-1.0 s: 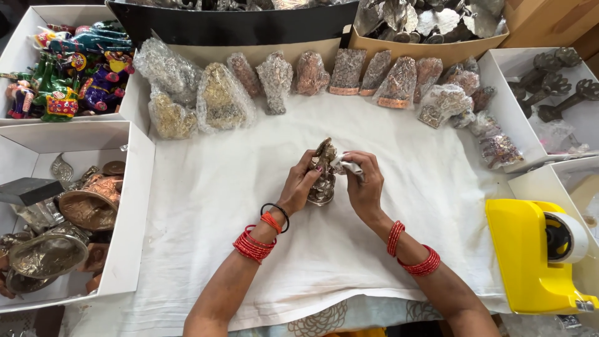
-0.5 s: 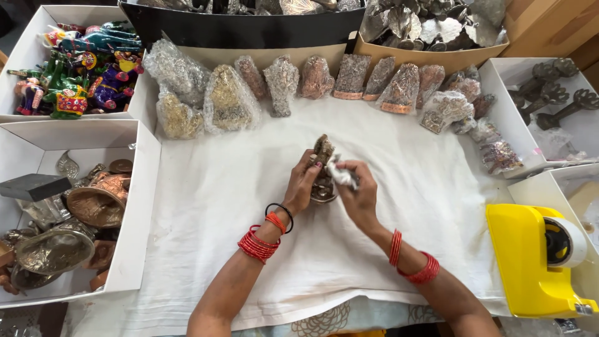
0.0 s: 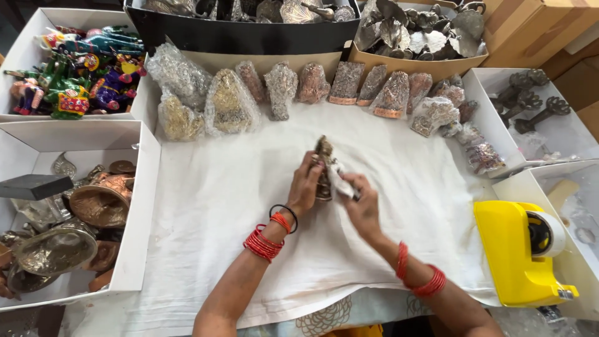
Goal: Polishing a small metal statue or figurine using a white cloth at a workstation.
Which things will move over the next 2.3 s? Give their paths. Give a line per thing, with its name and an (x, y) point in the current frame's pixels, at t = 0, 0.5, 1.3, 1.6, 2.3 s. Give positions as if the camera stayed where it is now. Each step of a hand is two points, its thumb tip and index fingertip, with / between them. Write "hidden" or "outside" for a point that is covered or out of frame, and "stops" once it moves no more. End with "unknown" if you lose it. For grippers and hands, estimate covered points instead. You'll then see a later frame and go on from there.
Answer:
small metal figurine: (323, 169) (327, 171) (326, 166) (330, 171) (335, 174)
white polishing cloth: (342, 183) (348, 154) (346, 194) (334, 158) (343, 162)
left hand: (320, 163)/(322, 155) (324, 165)/(326, 156) (322, 158)/(326, 153) (328, 163)/(331, 152) (327, 163)/(337, 155)
right hand: (340, 190)/(340, 178) (343, 154)/(344, 145) (340, 196)/(341, 186) (338, 159)/(338, 148) (342, 167)/(341, 152)

